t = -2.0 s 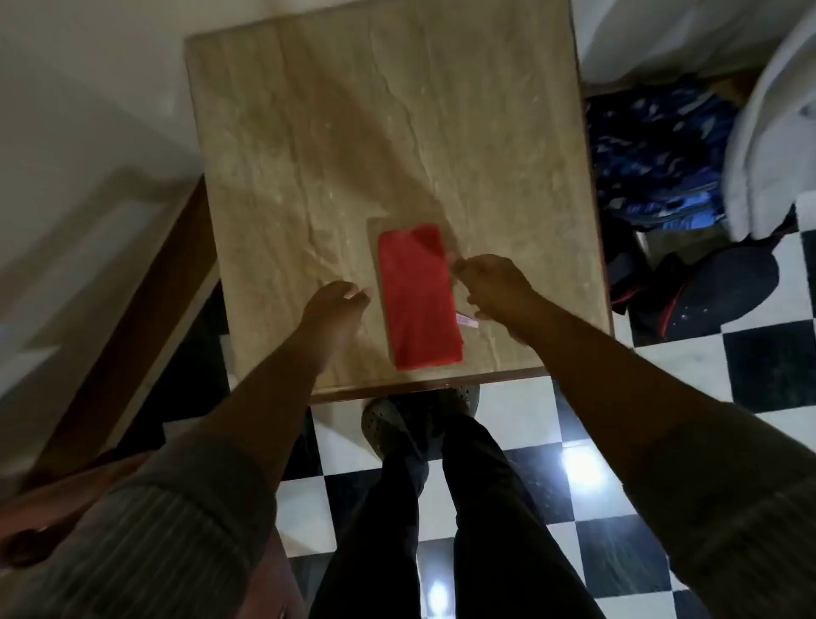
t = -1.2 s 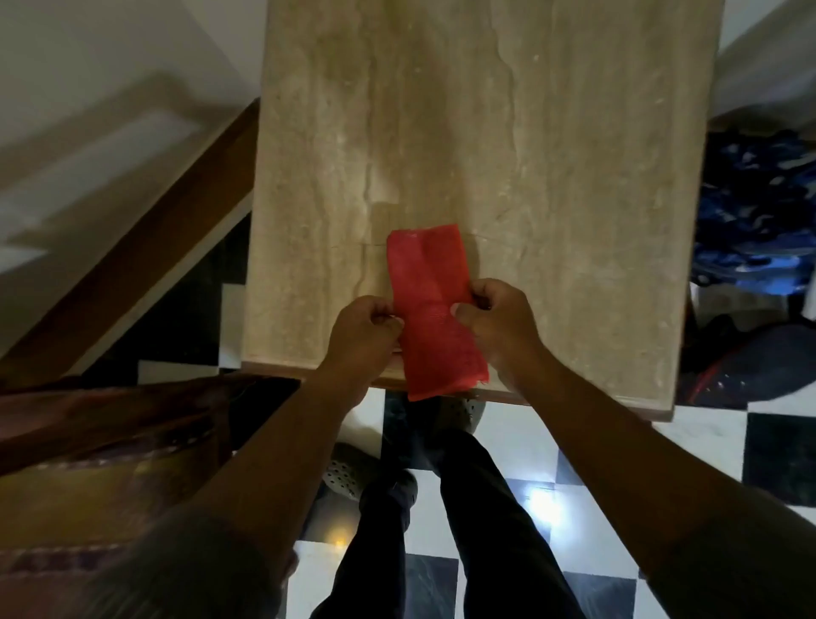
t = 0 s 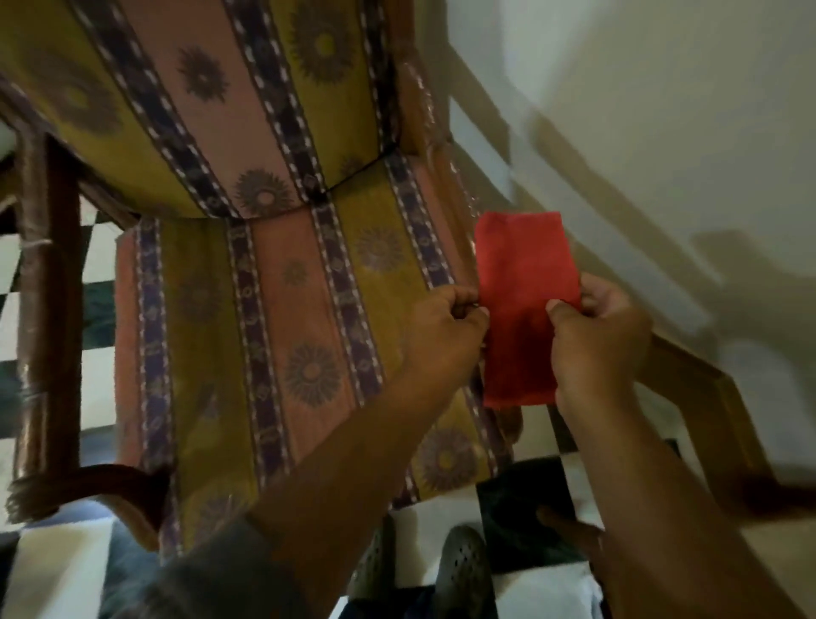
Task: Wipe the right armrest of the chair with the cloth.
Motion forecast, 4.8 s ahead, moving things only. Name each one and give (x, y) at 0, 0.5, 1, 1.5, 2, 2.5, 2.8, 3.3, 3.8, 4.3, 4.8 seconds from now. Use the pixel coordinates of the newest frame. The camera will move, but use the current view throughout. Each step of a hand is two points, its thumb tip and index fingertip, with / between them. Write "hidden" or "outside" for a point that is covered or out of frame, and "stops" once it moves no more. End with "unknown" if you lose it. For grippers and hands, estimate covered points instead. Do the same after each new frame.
folded red cloth: (524, 308) (502, 311) (496, 302) (494, 290) (487, 270) (469, 226) (459, 209) (451, 193) (431, 147) (424, 111) (416, 101)
left hand: (478, 312)/(486, 303) (439, 317)/(455, 310) (425, 348)/(416, 287) (425, 349)/(413, 289) (424, 350)/(413, 289) (412, 328)/(405, 264) (404, 310)/(392, 251) (401, 308)/(396, 256) (374, 283)/(379, 227) stops
right hand: (559, 299)/(573, 271) (466, 312)/(488, 265) (473, 306)/(478, 255) (472, 295)/(480, 241) (467, 267)/(479, 219) (451, 214)/(470, 168) (437, 210)/(438, 162) (440, 189)/(441, 144) (411, 140)/(422, 96) (401, 88)/(421, 52) (382, 89)/(400, 42)

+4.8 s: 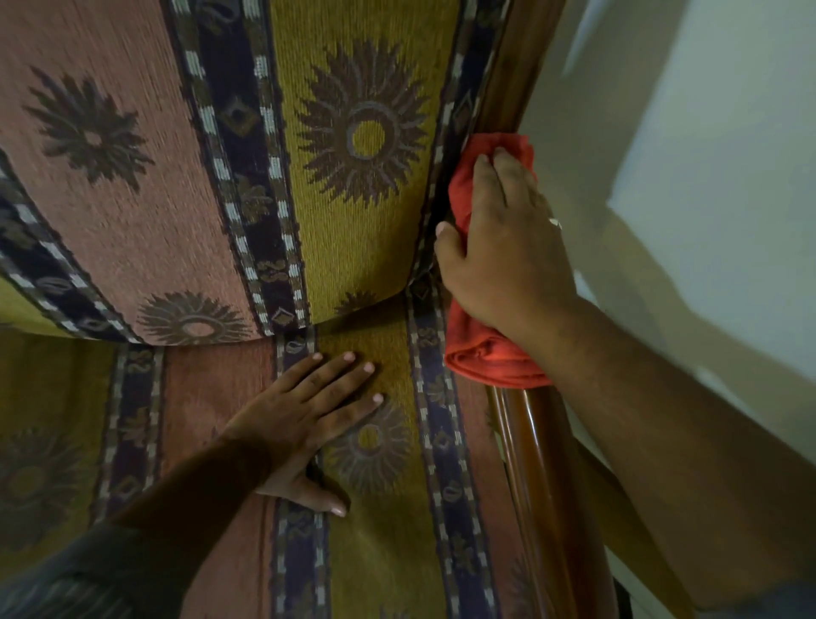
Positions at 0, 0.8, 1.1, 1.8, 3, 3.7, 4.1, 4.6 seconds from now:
folded red cloth: (497, 259) (512, 305) (507, 277) (507, 281) (534, 388) outside (530, 398) (506, 274)
right hand: (443, 219)/(489, 152) (469, 252)/(490, 179) (461, 223)/(477, 154) (458, 237)/(466, 163) (485, 341)/(503, 255) (539, 577)/(543, 468) (484, 336)/(508, 257) (454, 226)/(476, 152)

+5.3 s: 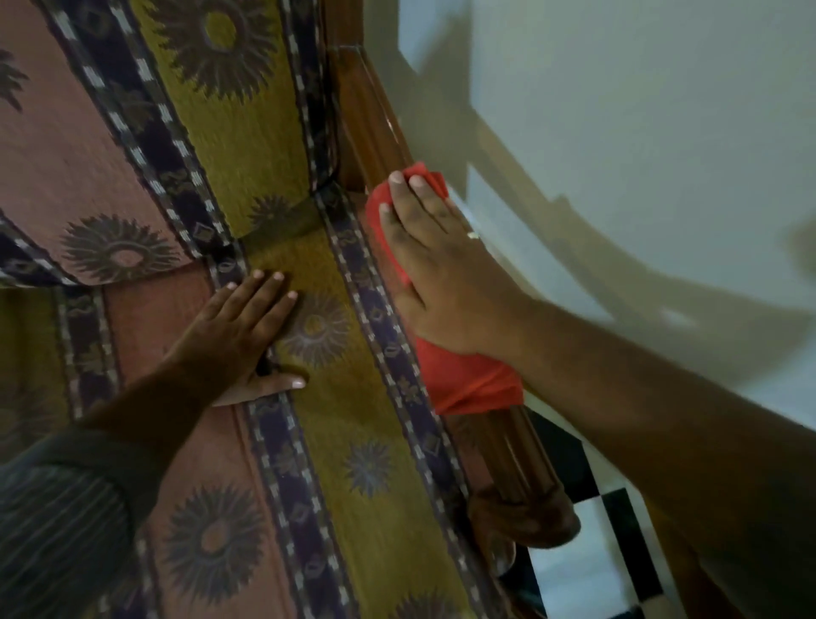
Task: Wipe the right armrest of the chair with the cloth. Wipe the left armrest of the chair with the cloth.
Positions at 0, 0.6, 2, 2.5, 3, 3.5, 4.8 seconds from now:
folded red cloth: (444, 294) (446, 309) (494, 409) (458, 417) outside outside outside
left hand: (303, 380)/(284, 300) (304, 381)/(279, 306) (354, 371)/(325, 339) (412, 406)/(434, 422) outside outside outside
right hand: (396, 282)/(387, 196) (397, 281)/(382, 211) (523, 340)/(539, 291) (487, 347)/(482, 364) outside outside outside

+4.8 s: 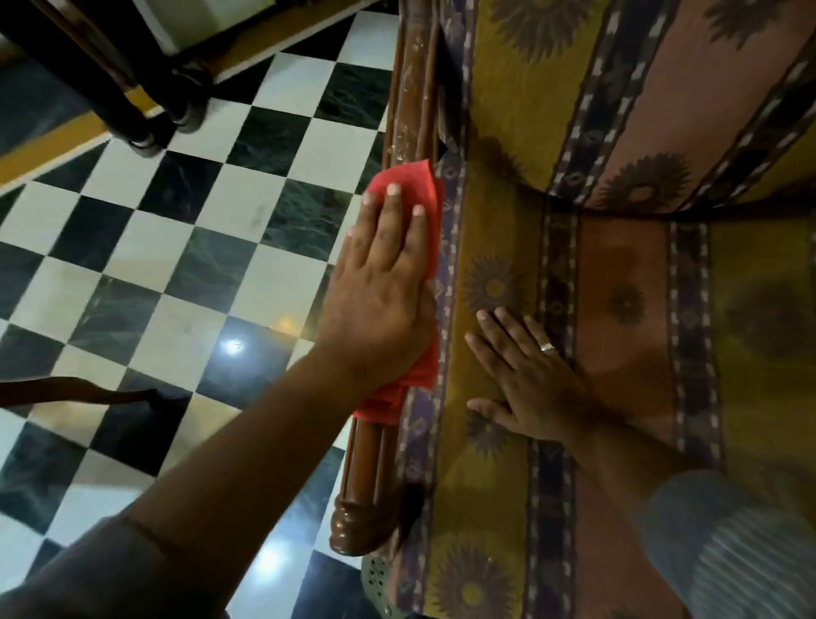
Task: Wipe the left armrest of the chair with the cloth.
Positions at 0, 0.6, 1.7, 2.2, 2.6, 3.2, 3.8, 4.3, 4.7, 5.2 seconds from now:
folded red cloth: (396, 291) (371, 456) (392, 318) (418, 131) (417, 136) (419, 114) (417, 120) (424, 111) (420, 137) (421, 127)
left hand: (438, 272)/(415, 203) (415, 465)/(388, 382) (442, 328)/(417, 256) (455, 125)/(438, 47) (455, 122)/(408, 55) (453, 91)/(415, 24) (443, 90)/(406, 29) (459, 81)/(413, 9) (475, 125)/(449, 37) (469, 123)/(442, 32)
right hand: (470, 402)/(474, 332) (470, 399)/(473, 333) (483, 357)/(489, 287) (488, 344)/(490, 270) stops

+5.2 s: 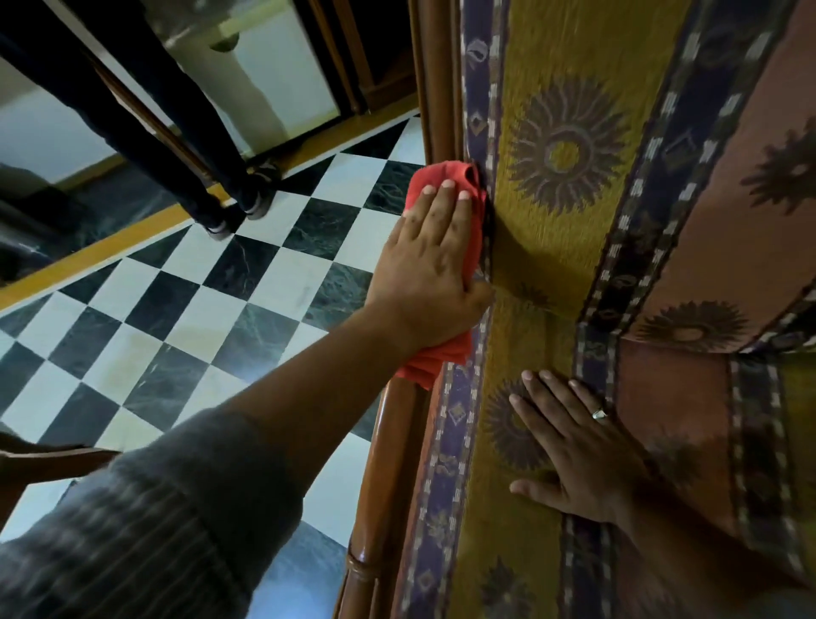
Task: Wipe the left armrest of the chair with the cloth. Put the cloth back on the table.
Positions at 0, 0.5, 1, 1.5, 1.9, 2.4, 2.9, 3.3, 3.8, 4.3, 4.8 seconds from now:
folded red cloth: (439, 273) (434, 264) (433, 294) (435, 293) (430, 296) (423, 327) (385, 495) (390, 494) outside outside outside
left hand: (487, 274)/(462, 188) (504, 271)/(456, 166) (502, 298)/(449, 189) (498, 300)/(445, 194) (490, 301)/(460, 203) (471, 305)/(468, 232) (469, 490)/(421, 384) (458, 479)/(421, 382) (334, 595)/(321, 501) outside outside
right hand: (512, 484)/(518, 394) (510, 484)/(518, 395) (511, 484)/(518, 394) (512, 485)/(517, 394) (509, 482)/(516, 394) (509, 483)/(515, 394) (509, 480)/(517, 395) (496, 506)/(510, 422) (461, 579)/(491, 525) outside unknown

